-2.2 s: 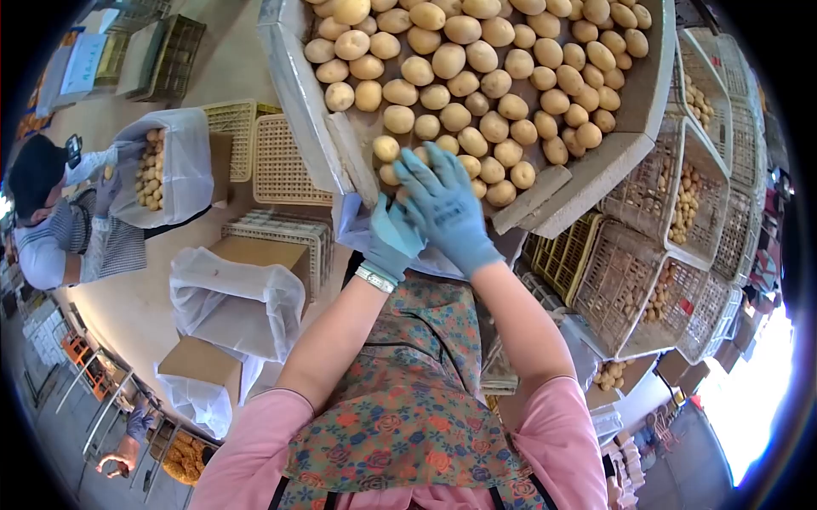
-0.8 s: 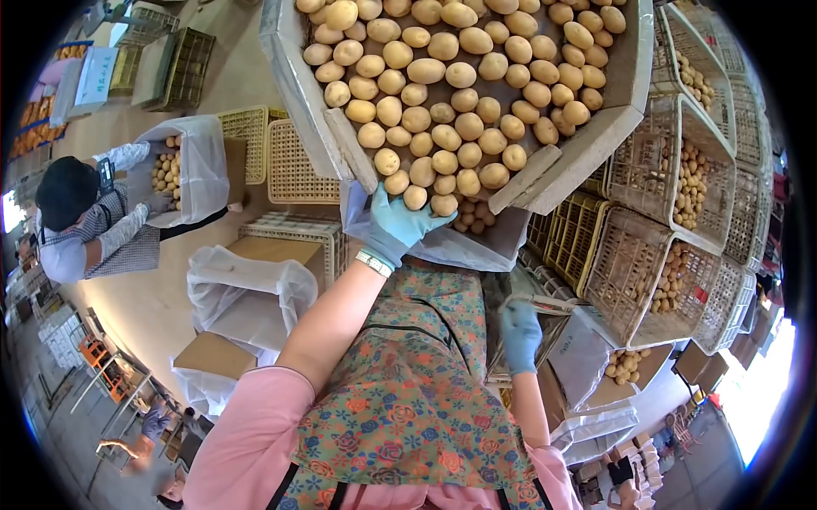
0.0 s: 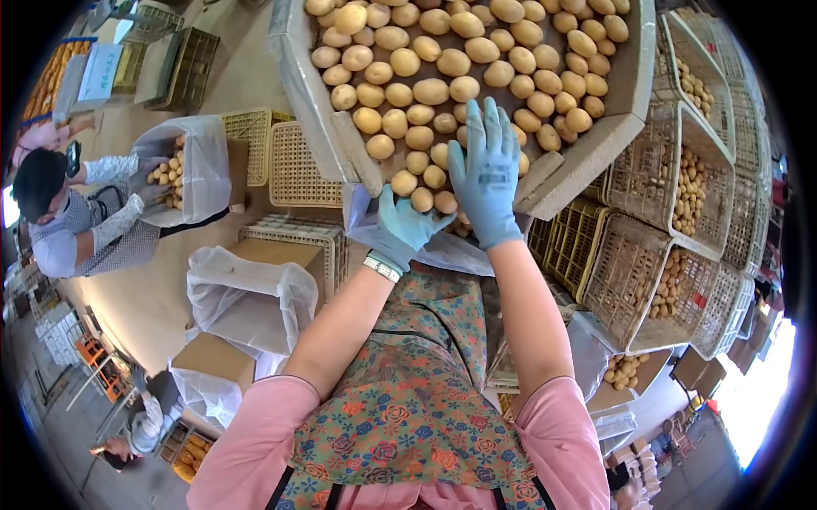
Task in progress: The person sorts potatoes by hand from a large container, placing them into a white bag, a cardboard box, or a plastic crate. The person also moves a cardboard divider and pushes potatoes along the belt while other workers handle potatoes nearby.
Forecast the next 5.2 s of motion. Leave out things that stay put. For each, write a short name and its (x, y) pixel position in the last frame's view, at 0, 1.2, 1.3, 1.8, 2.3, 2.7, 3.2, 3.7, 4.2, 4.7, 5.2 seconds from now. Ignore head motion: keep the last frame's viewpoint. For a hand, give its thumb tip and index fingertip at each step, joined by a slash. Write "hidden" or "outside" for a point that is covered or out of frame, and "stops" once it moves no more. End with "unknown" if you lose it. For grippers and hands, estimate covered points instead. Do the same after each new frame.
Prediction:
right hand: (453, 148)/(471, 111) (377, 180)/(404, 131) (418, 202)/(420, 162) (434, 182)/(424, 161) (654, 180)/(671, 167) (407, 216)/(412, 182) (383, 179)/(399, 141) (444, 184)/(457, 149) (421, 184)/(426, 173) (436, 172)/(437, 149) (446, 171)/(435, 154)

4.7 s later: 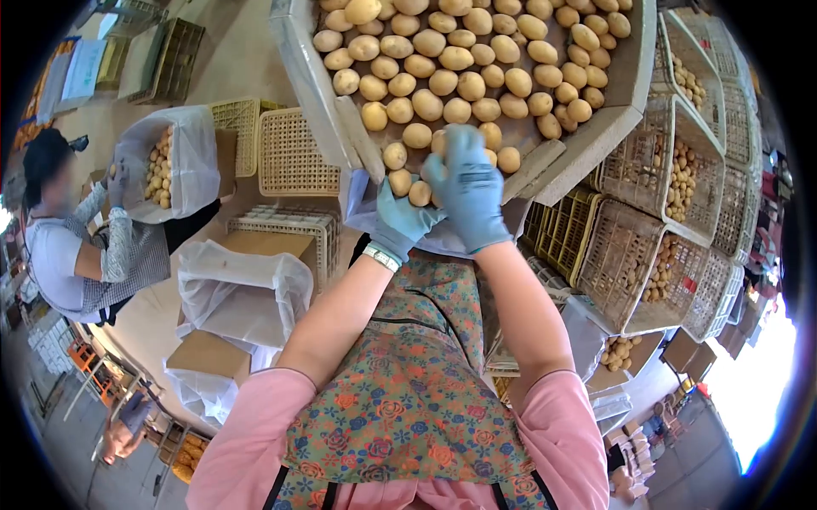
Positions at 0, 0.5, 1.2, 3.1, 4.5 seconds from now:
handful of three potatoes: hidden hidden (514, 220) (615, 372) hidden
left hand: (387, 170)/(427, 161) (390, 166)/(429, 157) (399, 164)/(430, 157) (439, 182)/(438, 159) (378, 172)/(412, 161)
right hand: (443, 158)/(444, 135) (450, 157)/(438, 140) (568, 211)/(520, 179) (611, 364)/(615, 353) (431, 204)/(433, 179)

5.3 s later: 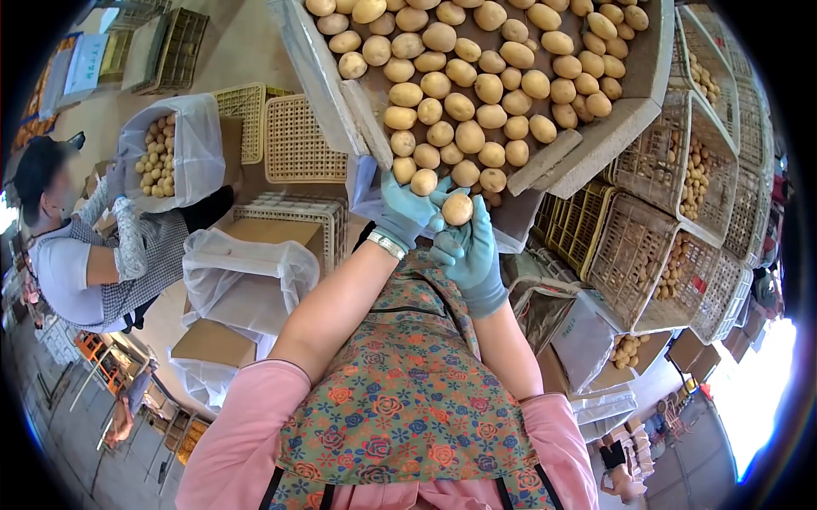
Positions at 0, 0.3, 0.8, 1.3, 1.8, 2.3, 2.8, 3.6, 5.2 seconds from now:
round potato: (457, 209) (447, 205) (536, 317) hidden hidden hidden hidden hidden hidden
rough oval potato: hidden (482, 6) (482, 6) (482, 6) (482, 6) (482, 6) (482, 6) (482, 6) (719, 193)
right hand: (482, 199)/(438, 195) (468, 192)/(439, 182) (551, 297)/(540, 293) (389, 126)/(372, 100) (494, 106)/(499, 81) (615, 75)/(601, 61) (453, 75)/(449, 69) (404, 131)/(397, 102) (672, 183)/(669, 180)

